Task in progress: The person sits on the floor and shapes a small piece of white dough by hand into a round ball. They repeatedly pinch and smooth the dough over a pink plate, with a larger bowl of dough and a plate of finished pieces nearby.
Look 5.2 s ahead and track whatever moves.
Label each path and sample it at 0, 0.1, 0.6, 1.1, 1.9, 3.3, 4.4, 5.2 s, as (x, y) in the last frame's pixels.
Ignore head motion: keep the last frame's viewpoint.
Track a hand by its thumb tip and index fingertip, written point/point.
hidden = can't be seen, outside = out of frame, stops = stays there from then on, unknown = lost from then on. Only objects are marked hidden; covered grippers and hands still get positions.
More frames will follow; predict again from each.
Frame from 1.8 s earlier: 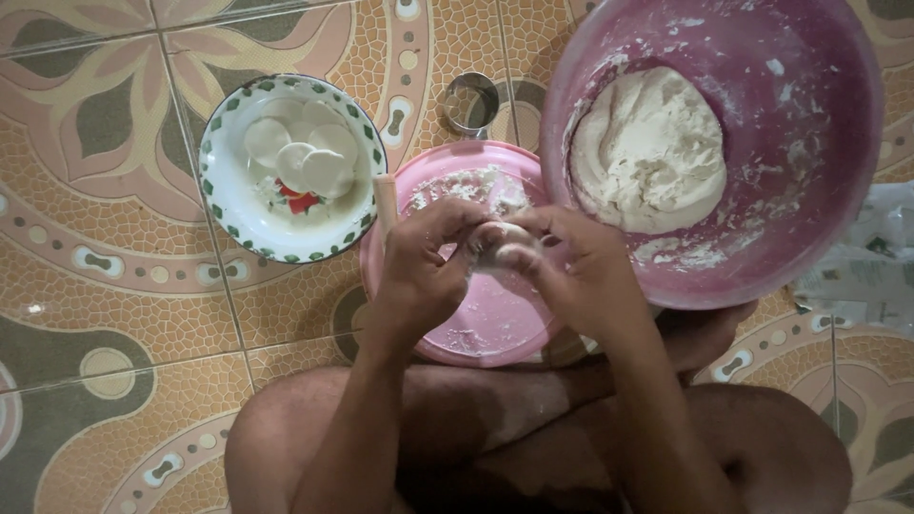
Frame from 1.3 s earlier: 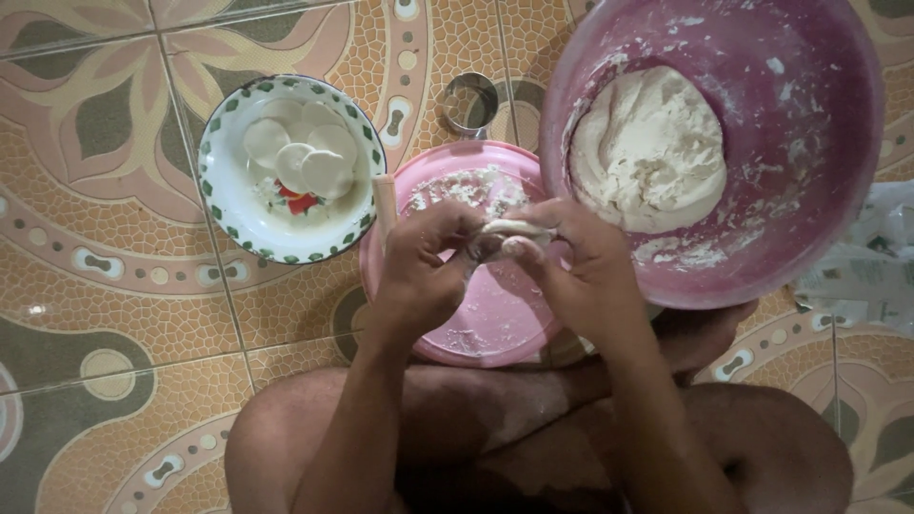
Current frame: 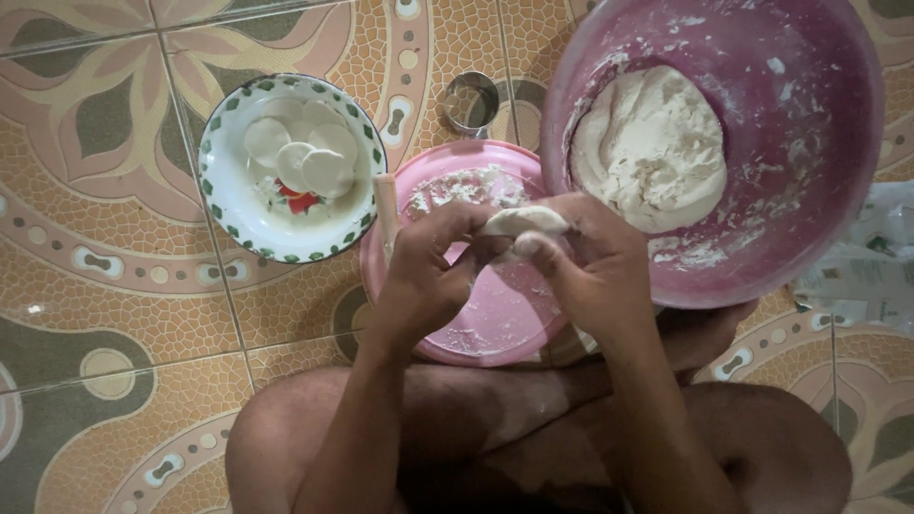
small piece of white dough: (521, 223) (524, 228) (518, 237) (516, 219) (520, 217) (520, 235) (499, 222) (517, 219)
left hand: (506, 243)/(508, 229) (509, 248)/(512, 238) (517, 251)/(515, 235) (503, 244)/(494, 229) (504, 240)/(502, 209) (522, 273)/(522, 239) (475, 200)/(487, 215) (509, 228)/(502, 212)
right hand: (521, 232)/(526, 214) (524, 232)/(527, 211) (521, 235)/(521, 227) (535, 222)/(528, 226) (515, 242)/(513, 211) (555, 209)/(545, 200) (504, 262)/(517, 184) (523, 236)/(529, 216)

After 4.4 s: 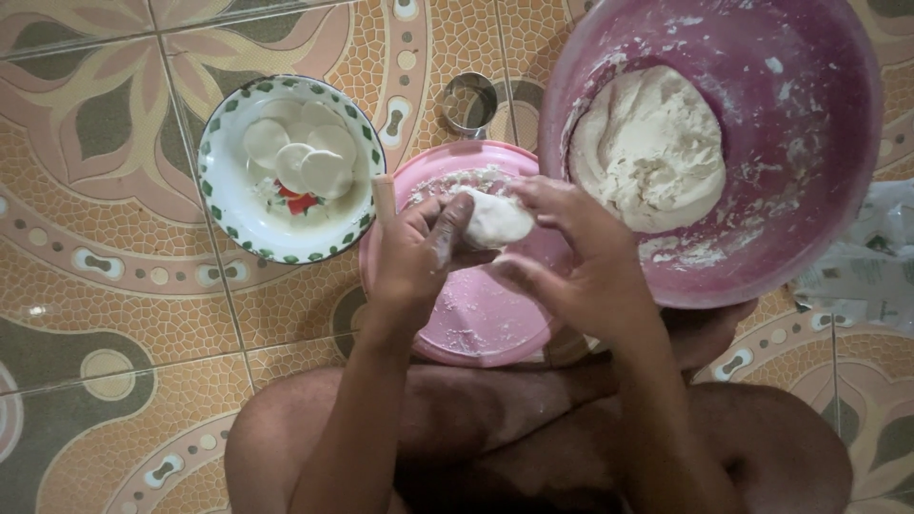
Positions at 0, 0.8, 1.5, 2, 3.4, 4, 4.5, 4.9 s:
small piece of white dough: (494, 220) (513, 217) (536, 189) (516, 204) (502, 216) (501, 214) (508, 221) (496, 221)
left hand: (470, 199)/(483, 213) (504, 226)/(498, 210) (535, 259)/(512, 181) (514, 232)/(500, 191) (503, 236)/(500, 220) (511, 241)/(500, 228) (497, 235)/(493, 233) (492, 229)/(491, 222)
right hand: (499, 259)/(512, 182) (518, 234)/(524, 214) (544, 204)/(522, 187) (542, 203)/(513, 190) (511, 234)/(520, 173) (506, 232)/(511, 190) (512, 236)/(511, 212) (496, 252)/(503, 223)

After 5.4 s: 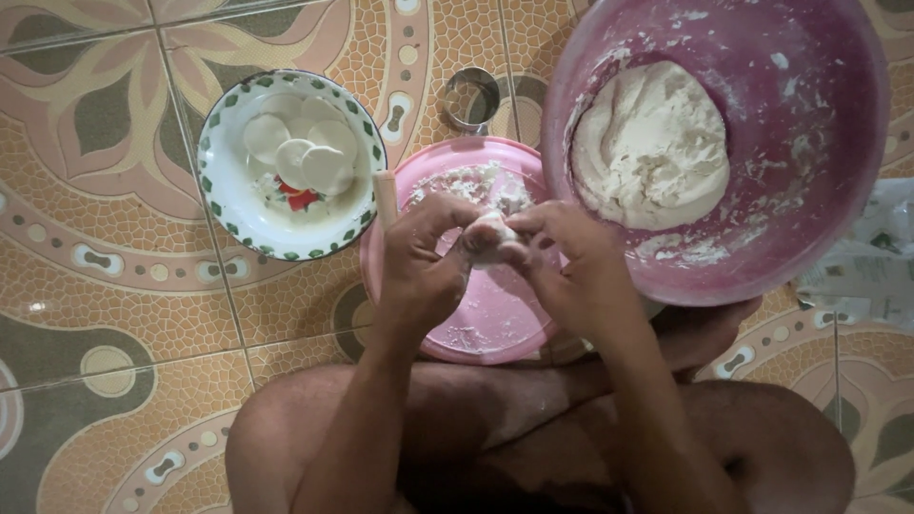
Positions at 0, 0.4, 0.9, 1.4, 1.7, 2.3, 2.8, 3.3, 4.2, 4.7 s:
small piece of white dough: (494, 237) (512, 219) (512, 225) (502, 224) (500, 220) (517, 217) (510, 209) (505, 206) (510, 227) (517, 231)
left hand: (495, 229)/(494, 225) (517, 240)/(513, 222) (510, 246)/(511, 231) (483, 211)/(498, 218) (489, 215)/(497, 211) (526, 237)/(512, 195) (509, 220)/(500, 208) (510, 220)/(503, 197) (521, 252)/(511, 209) (500, 240)/(506, 230)
right hand: (506, 248)/(504, 227) (525, 232)/(519, 214) (527, 222)/(534, 203) (504, 250)/(535, 190) (510, 236)/(511, 207) (551, 205)/(531, 221) (518, 236)/(521, 222) (530, 226)/(523, 229) (532, 225)/(526, 217) (529, 227)/(527, 232)

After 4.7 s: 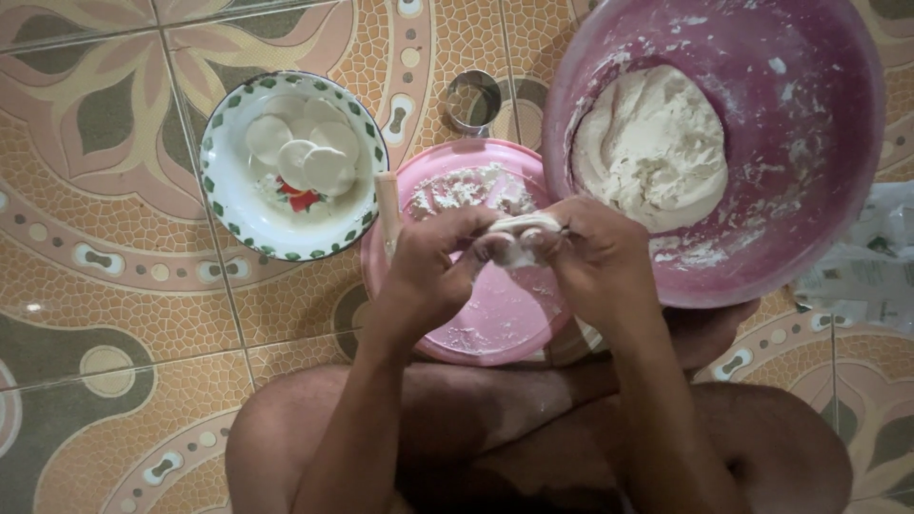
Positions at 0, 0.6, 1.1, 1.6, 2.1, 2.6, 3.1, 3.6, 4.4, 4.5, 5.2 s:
small piece of white dough: (521, 233) (522, 211) (509, 220) (512, 223) (512, 217) (496, 237) (492, 272) (499, 281) (510, 264) (513, 244) (515, 212)
left hand: (504, 241)/(510, 231) (520, 231)/(507, 207) (491, 226)/(485, 203) (504, 216)/(501, 192) (513, 236)/(498, 206) (466, 225)/(481, 220) (480, 261)/(482, 248) (499, 275)/(490, 259) (511, 255)/(504, 230) (517, 255)/(504, 227) (532, 221)/(515, 210)
right hand: (533, 228)/(531, 233) (531, 232)/(537, 236) (525, 230)/(522, 190) (515, 242)/(519, 201) (520, 236)/(522, 210) (514, 256)/(505, 227) (507, 276)/(500, 266) (511, 277)/(511, 273) (516, 282)/(509, 268) (528, 261)/(520, 251) (524, 226)/(517, 209)

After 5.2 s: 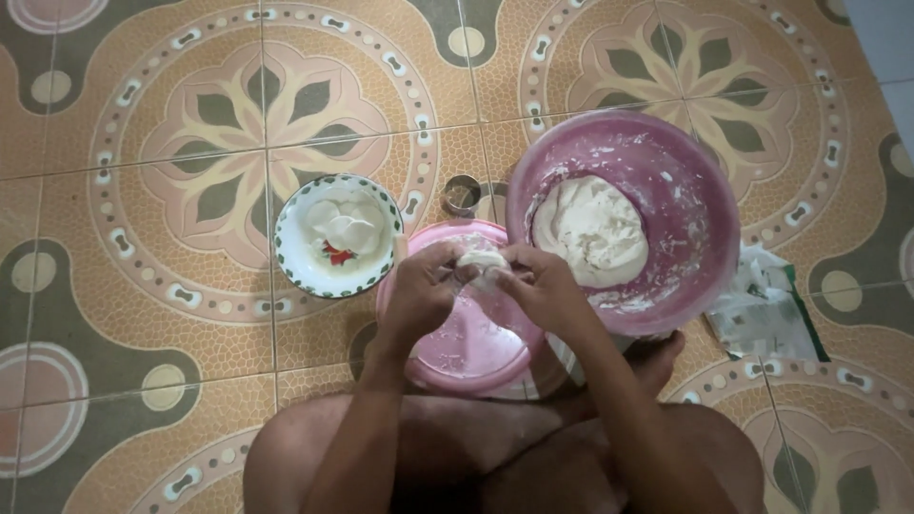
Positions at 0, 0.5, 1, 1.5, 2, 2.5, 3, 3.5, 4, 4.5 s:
small piece of white dough: (483, 263) (487, 272) (498, 267) (499, 256) (500, 261) (494, 274) (506, 266) (503, 265) (507, 266) (496, 291)
left hand: (492, 265)/(481, 260) (485, 264)/(482, 263) (504, 269)/(497, 271) (495, 262)/(494, 257) (492, 266)/(492, 258) (474, 258)/(485, 265) (502, 268)/(501, 254) (502, 269)/(501, 260) (490, 269)/(490, 267) (492, 294)/(489, 292)
right hand: (491, 275)/(486, 265) (501, 270)/(500, 274) (508, 260)/(503, 264) (503, 272)/(505, 278) (517, 264)/(509, 251) (504, 277)/(497, 255) (510, 265)/(506, 261) (503, 272)/(507, 274) (502, 287)/(512, 283) (501, 311)/(507, 309)

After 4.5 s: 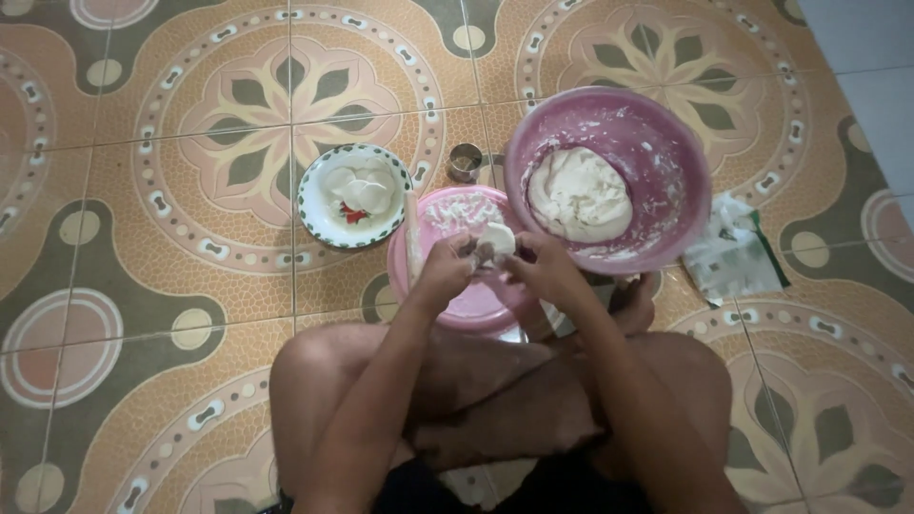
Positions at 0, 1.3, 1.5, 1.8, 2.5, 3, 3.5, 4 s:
small piece of white dough: (496, 243) (497, 269) (492, 267) (484, 269) (492, 263) (500, 266) (515, 259) (517, 259)
left hand: (493, 248)/(490, 249) (484, 285)/(483, 267) (486, 278)/(485, 262) (482, 275)/(482, 269) (488, 263)/(486, 258) (498, 266)/(500, 257) (509, 261)/(513, 254) (513, 264)/(518, 257)
right hand: (501, 255)/(506, 256) (495, 290)/(501, 294) (492, 284)/(505, 292) (497, 274)/(499, 280) (496, 261)/(499, 262) (505, 257)/(506, 259) (517, 250)/(520, 254) (517, 254)/(521, 257)

